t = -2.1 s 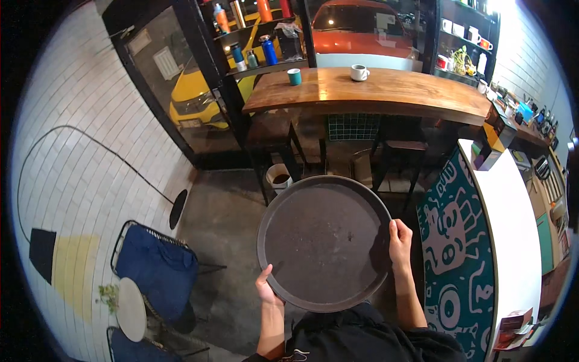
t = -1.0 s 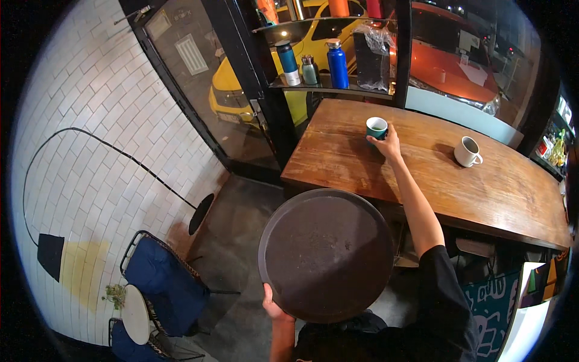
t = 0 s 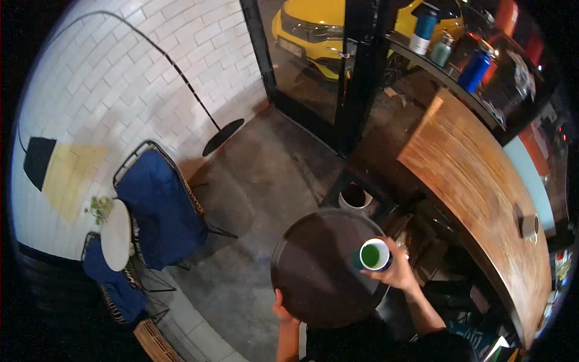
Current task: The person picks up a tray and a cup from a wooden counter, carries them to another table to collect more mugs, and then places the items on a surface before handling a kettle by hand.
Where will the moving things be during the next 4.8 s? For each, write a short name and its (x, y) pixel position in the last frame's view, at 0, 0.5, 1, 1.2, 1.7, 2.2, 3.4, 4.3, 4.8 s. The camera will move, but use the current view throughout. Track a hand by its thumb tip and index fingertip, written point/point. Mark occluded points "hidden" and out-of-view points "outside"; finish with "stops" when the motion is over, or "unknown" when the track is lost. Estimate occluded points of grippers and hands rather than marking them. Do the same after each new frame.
round dark brown tray: (331, 268) (321, 274) (328, 276) (326, 276) (323, 274) (323, 272) outside outside outside
teal cup with white inside: (373, 256) (353, 215) (363, 197) (363, 194) (366, 190) (341, 216) outside outside hidden
left hand: (277, 289)/(289, 277) (283, 292)/(291, 289) (293, 296)/(300, 293) unknown
right hand: (364, 271)/(374, 243) (350, 222)/(360, 214) (361, 200)/(371, 196) (364, 199)/(372, 193) (368, 192)/(374, 183) (342, 227)/(347, 211) outside outside unknown

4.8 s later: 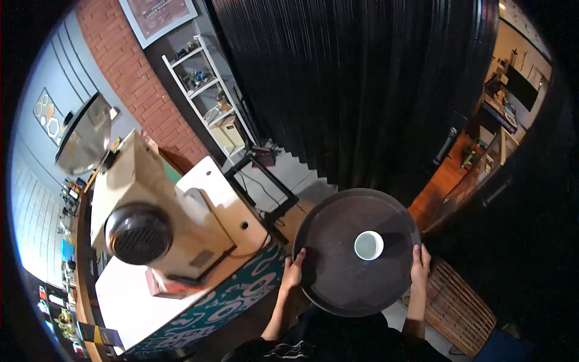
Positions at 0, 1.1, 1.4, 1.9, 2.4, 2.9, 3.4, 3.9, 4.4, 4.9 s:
round dark brown tray: (357, 252) (274, 118) (245, 112) (202, 125) (161, 151) (129, 186) (111, 228) (101, 265) (106, 288) (105, 294)
teal cup with white inside: (368, 246) (276, 114) (246, 107) (200, 122) (158, 149) (127, 186) (109, 231) (86, 256) (73, 291) (79, 314)
left hand: (303, 250)/(301, 257) (245, 138)/(251, 142) (225, 130)/(230, 131) (196, 148)/(205, 148) (159, 171)/(166, 171) (132, 203)/(137, 203) (116, 235)/(120, 236) (105, 272)/(111, 274) (109, 291)/(117, 292) (108, 294)/(115, 296)
right hand: (416, 246)/(420, 244) (299, 94)/(305, 98) (263, 89)/(268, 92) (204, 104)/(204, 108) (160, 132)/(159, 135) (126, 171)/(124, 173) (96, 212)/(91, 214) (88, 252)/(82, 260) (74, 290)/(72, 292) (79, 314)/(76, 315)

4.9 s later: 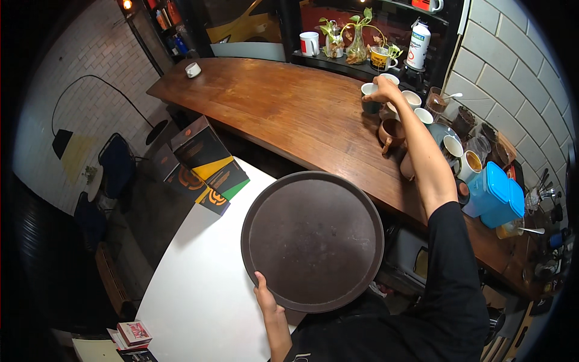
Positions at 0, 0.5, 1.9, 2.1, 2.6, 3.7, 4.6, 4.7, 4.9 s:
round dark brown tray: (313, 242) (311, 240) outside outside outside outside (112, 344) (110, 336) (106, 318)
left hand: (255, 273)/(267, 269) (256, 273)/(268, 268) outside outside outside outside (103, 342)/(106, 340) (100, 333)/(104, 331) (95, 315)/(99, 312)
right hand: (365, 101)/(375, 86) (366, 105)/(376, 87) outside outside outside outside (118, 344)/(122, 344) (117, 338)/(121, 337) (114, 322)/(118, 321)

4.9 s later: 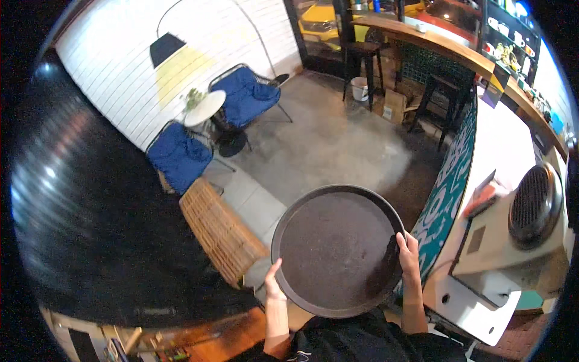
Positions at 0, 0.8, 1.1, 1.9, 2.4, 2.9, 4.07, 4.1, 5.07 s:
round dark brown tray: (338, 251) (368, 106) (376, 78) (387, 52) (389, 58) (387, 57) (347, 68) (346, 69) (354, 110)
white mug with handle: (421, 28) (421, 28) (421, 28) (421, 28) (422, 33) (411, 28) (349, 47) (349, 48) (363, 86)
left hand: (277, 262)/(284, 255) (327, 106)/(335, 107) (342, 72)/(349, 77) (364, 51)/(369, 53) (366, 56)/(370, 58) (363, 53)/(370, 55) (329, 71)/(334, 74) (328, 73)/(333, 75) (341, 112)/(345, 115)
right hand: (397, 234)/(393, 237) (409, 107)/(406, 113) (412, 83)/(410, 88) (427, 38)/(429, 40) (429, 37)/(427, 40) (420, 34)/(418, 37) (359, 53)/(359, 58) (359, 54)/(359, 58) (366, 88)/(367, 90)

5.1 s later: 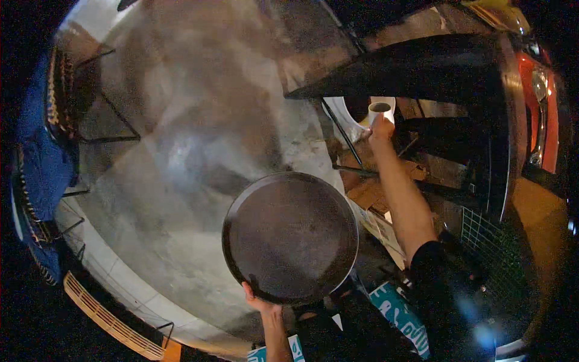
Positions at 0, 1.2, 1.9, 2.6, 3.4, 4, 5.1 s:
round dark brown tray: (290, 238) (285, 240) (286, 301) outside outside outside outside
white mug with handle: (379, 114) (396, 109) outside outside outside outside outside
left hand: (244, 282)/(254, 266) (236, 287)/(246, 269) (234, 354)/(240, 330) outside outside outside outside
right hand: (383, 112)/(377, 121) (392, 111)/(389, 117) (391, 331)/(384, 329) outside outside outside outside

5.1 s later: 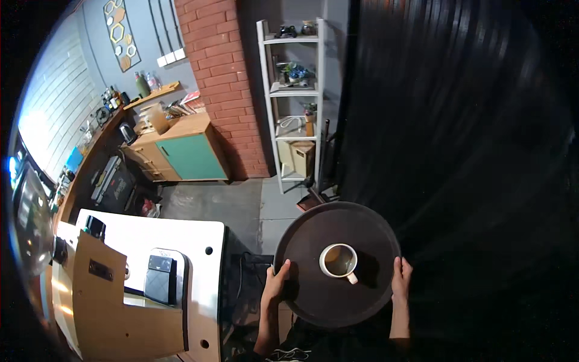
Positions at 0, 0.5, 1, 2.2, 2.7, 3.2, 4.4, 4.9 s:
round dark brown tray: (337, 264) (303, 170) (243, 130) (168, 125) (178, 122) (188, 126) (167, 113) hidden
white mug with handle: (338, 261) (304, 179) (248, 150) (177, 141) (186, 137) (190, 129) (144, 135) (102, 164)
left hand: (287, 260)/(289, 268) (262, 191)/(270, 203) (222, 179)/(233, 183) (160, 153)/(165, 161) (171, 149)/(174, 161) (180, 149)/(186, 158) (142, 145)/(139, 147) (108, 162)/(98, 168)
right hand: (396, 260)/(399, 259) (348, 162)/(353, 163) (273, 123)/(270, 121) (198, 126)/(199, 124) (201, 126)/(202, 121) (194, 128)/(197, 129) (149, 130)/(152, 133) (107, 158)/(110, 160)

